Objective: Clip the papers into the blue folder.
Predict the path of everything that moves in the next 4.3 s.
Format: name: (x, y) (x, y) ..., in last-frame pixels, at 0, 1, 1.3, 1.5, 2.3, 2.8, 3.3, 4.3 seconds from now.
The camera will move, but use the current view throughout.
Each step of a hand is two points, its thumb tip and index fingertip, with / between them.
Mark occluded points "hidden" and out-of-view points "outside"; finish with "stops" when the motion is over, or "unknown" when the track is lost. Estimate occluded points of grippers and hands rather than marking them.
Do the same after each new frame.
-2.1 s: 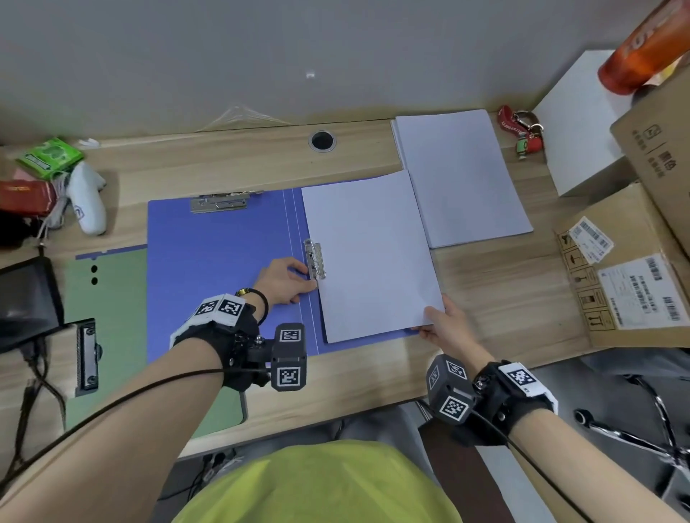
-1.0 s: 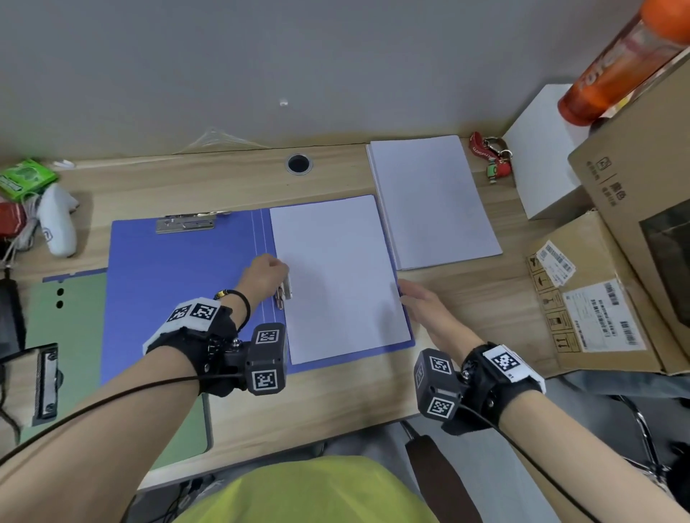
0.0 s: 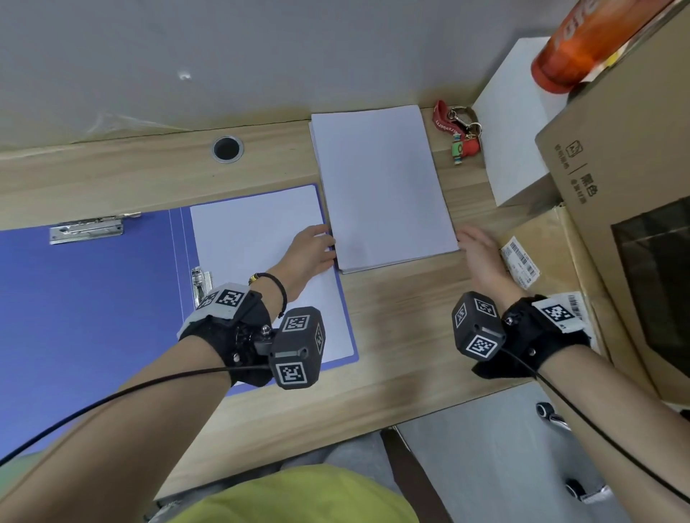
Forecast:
sheaf of white paper: (383, 185) (383, 185) (381, 186) (380, 186) (376, 175) (268, 194) (246, 293) (94, 367)
left hand: (336, 242)/(333, 229) (341, 237)/(328, 223) (340, 237)/(330, 221) (339, 236)/(330, 222) (317, 227)/(317, 209) (214, 266)/(213, 217) (201, 285)/(196, 272) (89, 348)/(99, 329)
right hand: (459, 244)/(454, 228) (461, 235)/(447, 235) (462, 233)/(450, 224) (463, 233)/(450, 234) (442, 251)/(434, 233) (349, 280)/(339, 257) (331, 292)/(320, 281) (224, 332)/(215, 330)

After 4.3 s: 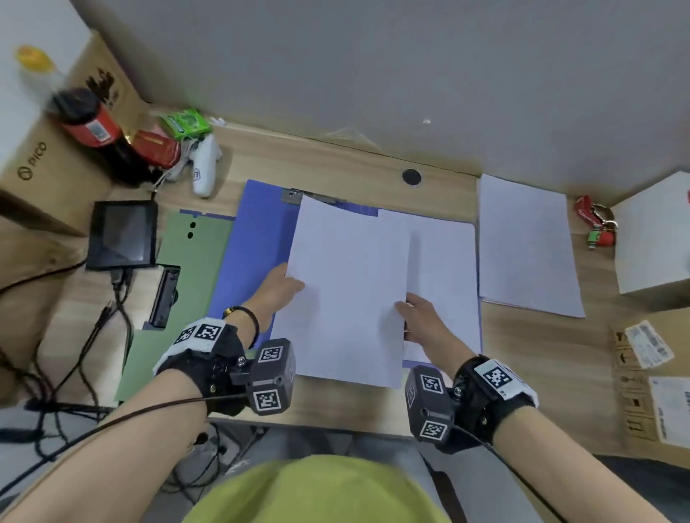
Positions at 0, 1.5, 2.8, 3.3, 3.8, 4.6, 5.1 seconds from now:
blue folder: (259, 246) (259, 246) (259, 246) (259, 246) (259, 246) (360, 278) (356, 280)
sheaf of white paper: (347, 291) (301, 269) (310, 256) (310, 256) (310, 256) (310, 256) (297, 270)
left hand: (302, 282)/(308, 271) (257, 254)/(261, 242) (342, 192)/(339, 192) (287, 182)/(297, 185) (289, 186)/(283, 182) (249, 250)/(236, 240) (243, 229)/(248, 223)
right hand: (398, 308)/(385, 305) (354, 285)/(347, 289) (393, 258)/(385, 279) (393, 256)/(385, 277) (393, 257)/(384, 277) (401, 278)/(389, 282) (364, 299)/(360, 300)

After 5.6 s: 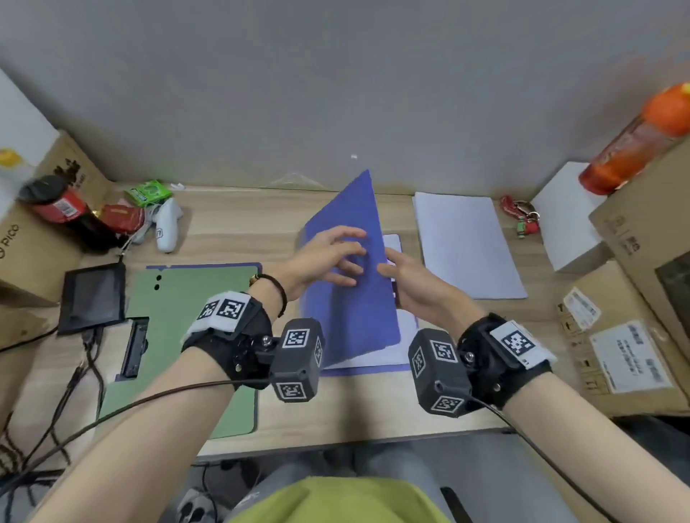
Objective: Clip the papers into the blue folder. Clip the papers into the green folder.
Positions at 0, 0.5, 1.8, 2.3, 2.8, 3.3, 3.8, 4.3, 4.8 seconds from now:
blue folder: (350, 291) (364, 300) (360, 241) stops
left hand: (364, 246)/(367, 236) (304, 325)/(307, 320) (326, 267)/(318, 259) (329, 288)/(306, 252) (331, 285)/(311, 250) (331, 285)/(311, 250) (332, 284)/(311, 250) (333, 284)/(312, 249) (230, 299)/(226, 284)
right hand: (375, 269)/(356, 253) (426, 344)/(426, 336) (405, 282)/(403, 272) (485, 287)/(482, 277) (435, 293)/(443, 275) (418, 279)/(434, 263) (418, 281)/(433, 263) (430, 271)/(434, 257) (319, 316)/(316, 315)

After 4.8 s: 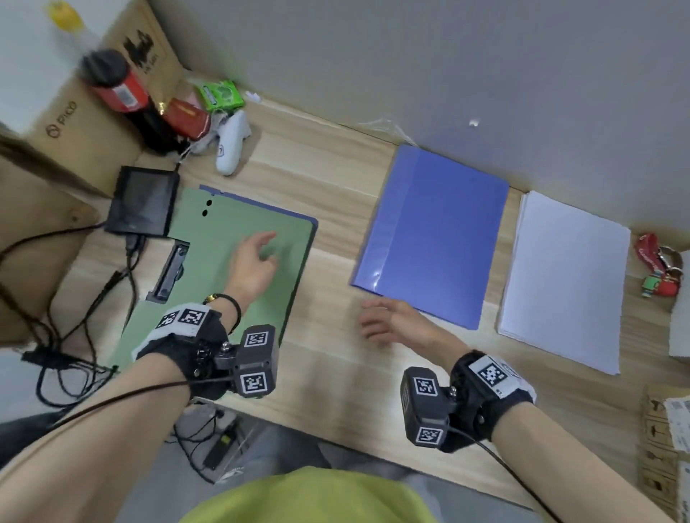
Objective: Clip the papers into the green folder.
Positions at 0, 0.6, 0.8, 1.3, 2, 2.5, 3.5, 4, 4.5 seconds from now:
green folder with black interior: (221, 275) (229, 302) (240, 296) (374, 240) (440, 268) (362, 321) (355, 311) (359, 301) (359, 301)
left hand: (275, 255)/(276, 234) (166, 287)/(163, 300) (162, 270)/(175, 292) (366, 245)/(327, 211) (336, 222)/(339, 218) (229, 262)/(235, 267) (326, 280)/(328, 257) (472, 310)/(486, 304) (515, 313)/(506, 296)
right hand: (363, 311)/(360, 305) (295, 308)/(290, 308) (301, 299)/(295, 305) (435, 245)/(403, 241) (589, 310)/(561, 315) (504, 374)/(489, 375) (485, 354)/(473, 348) (602, 388)/(593, 380) (632, 360)/(629, 351)

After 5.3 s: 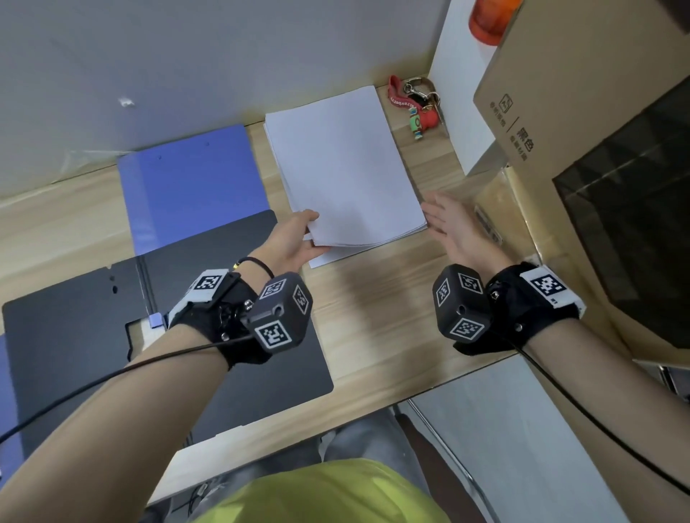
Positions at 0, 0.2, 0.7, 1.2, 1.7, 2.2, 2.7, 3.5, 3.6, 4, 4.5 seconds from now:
sheaf of white paper: (343, 169) (343, 165) (289, 209) (53, 201) (47, 271) (39, 256) (158, 330) (221, 362) (211, 365) (175, 380) (119, 383)
green folder with black interior: (156, 332) (156, 332) (156, 332) (156, 332) (156, 332) (156, 332) (156, 332) (165, 352) (165, 351) (171, 351) (175, 348)
left hand: (318, 219)/(323, 216) (319, 233)/(320, 207) (239, 289)/(244, 249) (68, 317)/(61, 273) (40, 284)/(54, 260) (38, 284)/(50, 262) (144, 313)/(158, 290) (184, 330)/(167, 319) (185, 330)/(165, 316) (175, 334)/(168, 309) (181, 334)/(175, 314)
right hand: (434, 197)/(429, 195) (444, 201)/(436, 203) (344, 201)/(336, 207) (175, 219)/(150, 200) (144, 237)/(138, 216) (169, 254)/(174, 237) (229, 290)/(262, 276) (295, 319)/(313, 305) (289, 320)/(306, 304) (273, 317)/(285, 301) (241, 302)/(244, 289)

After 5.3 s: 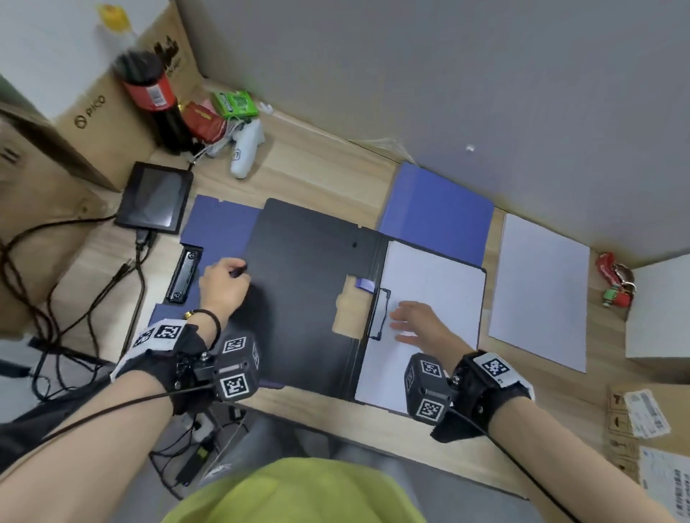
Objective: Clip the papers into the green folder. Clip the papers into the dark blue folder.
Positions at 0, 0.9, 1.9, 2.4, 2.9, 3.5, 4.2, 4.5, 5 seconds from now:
sheaf of white paper: (426, 313) (426, 313) (371, 275) (378, 269) (402, 234) (405, 221) stops
green folder with black interior: (356, 307) (372, 294) (411, 299) (416, 300) (437, 260) (440, 242) (434, 245) stops
dark blue folder: (219, 243) (219, 243) (219, 243) (219, 243) (219, 243) (219, 243) (219, 243) (219, 243) (268, 323)
left hand: (246, 277)/(245, 266) (385, 221)/(390, 200) (339, 309)/(352, 306) (345, 304)/(357, 290) (380, 267)/(377, 248) (370, 283)/(374, 244) (345, 274)/(346, 254) (249, 288)/(243, 264) (224, 306)/(230, 294)
right hand: (394, 313)/(390, 309) (426, 230)/(397, 236) (454, 368)/(444, 365) (454, 369)/(459, 370) (465, 346)/(460, 341) (472, 338)/(474, 326) (443, 343)/(434, 337) (384, 328)/(374, 325) (331, 333)/(326, 335)

